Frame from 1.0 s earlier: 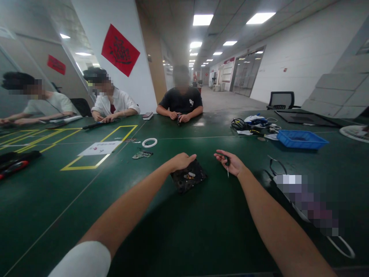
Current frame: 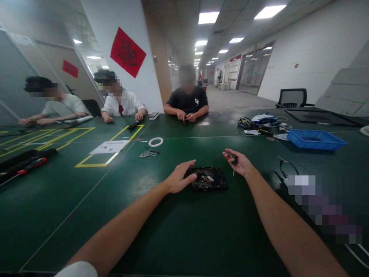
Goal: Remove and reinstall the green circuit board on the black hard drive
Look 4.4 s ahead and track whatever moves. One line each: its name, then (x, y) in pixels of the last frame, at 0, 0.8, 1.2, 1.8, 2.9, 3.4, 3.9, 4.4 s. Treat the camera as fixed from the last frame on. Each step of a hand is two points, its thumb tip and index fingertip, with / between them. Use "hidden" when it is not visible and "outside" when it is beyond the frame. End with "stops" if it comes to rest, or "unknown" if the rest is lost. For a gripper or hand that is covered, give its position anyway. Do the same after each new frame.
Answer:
green circuit board: (149, 154) (151, 153) (140, 154) (124, 156) (152, 151) (153, 150) (156, 149) (175, 152)
left hand: (195, 175)/(196, 160) (150, 152)/(146, 148) unknown

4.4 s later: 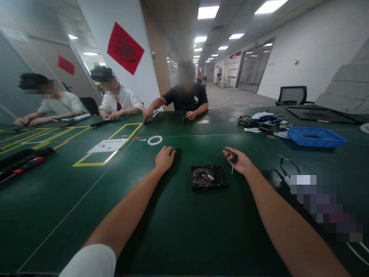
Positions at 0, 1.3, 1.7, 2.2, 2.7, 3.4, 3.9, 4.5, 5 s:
green circuit board: (175, 151) (206, 150) (221, 164) (217, 170) (215, 171) (217, 171) (216, 171) (217, 171) (213, 173)
dark-handled screwdriver: (234, 160) (236, 164) (237, 165) (234, 170) (229, 165) (228, 164) (227, 164) (224, 163) (221, 162)
left hand: (174, 150)/(174, 150) (198, 153)/(198, 151) (214, 172)/(211, 162) (208, 185)/(202, 159) (210, 187)/(211, 169) (217, 193)/(220, 178) (221, 192)/(222, 179) (211, 179)/(211, 174) (177, 156)/(178, 154)
right hand: (229, 150)/(228, 147) (227, 155)/(225, 151) (227, 156)/(225, 154) (220, 161)/(217, 158) (216, 162)/(215, 158) (214, 167)/(215, 160) (214, 167)/(215, 161) (212, 169)/(213, 161) (211, 166)/(212, 161)

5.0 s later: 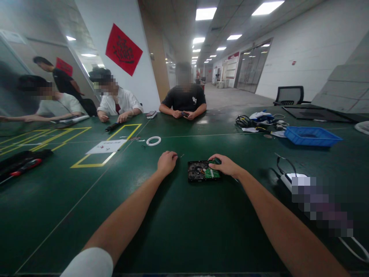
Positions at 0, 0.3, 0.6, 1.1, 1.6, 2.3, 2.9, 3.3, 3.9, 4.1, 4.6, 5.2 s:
dark-handled screwdriver: (219, 162) (219, 162) (219, 162) (219, 162) (220, 162) (226, 157) (218, 158) (220, 157) (215, 160) (214, 160) (214, 162) (217, 164)
left hand: (176, 156)/(176, 154) (184, 154)/(184, 153) (184, 153)/(184, 154) (183, 153)/(183, 154) (182, 153)/(181, 154) (203, 157)/(203, 156) (208, 158)/(206, 157) (209, 158)/(210, 155) (211, 183)/(213, 168) stops
right hand: (209, 165)/(210, 161) (210, 165)/(210, 160) (209, 165)/(210, 160) (210, 165)/(210, 160) (210, 166)/(211, 160) (215, 157)/(216, 157) (209, 160)/(208, 160) (213, 156)/(213, 157) (213, 159)/(214, 160) (213, 161)/(213, 160) (212, 162)/(213, 163) (213, 164)/(212, 164)

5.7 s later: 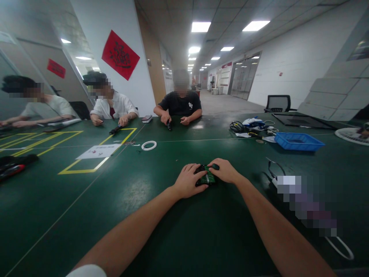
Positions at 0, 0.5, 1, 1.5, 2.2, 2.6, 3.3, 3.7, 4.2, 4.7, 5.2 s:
dark-handled screwdriver: (215, 166) (222, 153) (221, 154) (214, 152) (210, 153) (209, 153) (208, 152) (210, 155) (209, 154) (209, 152) (208, 151)
left hand: (206, 187)/(207, 172) (206, 187)/(207, 171) (205, 187)/(206, 171) (199, 187)/(200, 173) unknown
right hand: (211, 168)/(208, 167) (219, 155)/(218, 147) (218, 156)/(222, 144) (213, 153)/(215, 146) (206, 157)/(213, 143) (206, 158)/(212, 144) (206, 155)/(211, 143) (205, 155)/(210, 147) (206, 155)/(209, 146) (206, 154)/(210, 145) (205, 153)/(207, 145)

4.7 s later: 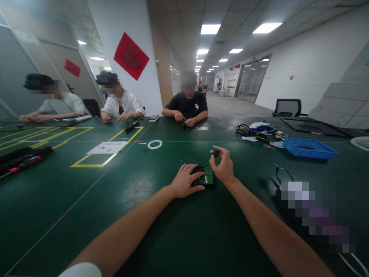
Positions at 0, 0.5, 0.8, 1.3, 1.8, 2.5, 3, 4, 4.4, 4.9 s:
right hand: (212, 156)/(217, 147) (211, 155)/(214, 148) (210, 154)/(210, 147) (210, 152)/(209, 146) (212, 150)/(213, 145) (209, 149)/(210, 147) (210, 147)/(209, 146) (212, 147)/(212, 146) (211, 147)/(212, 146) (210, 150)/(211, 147)

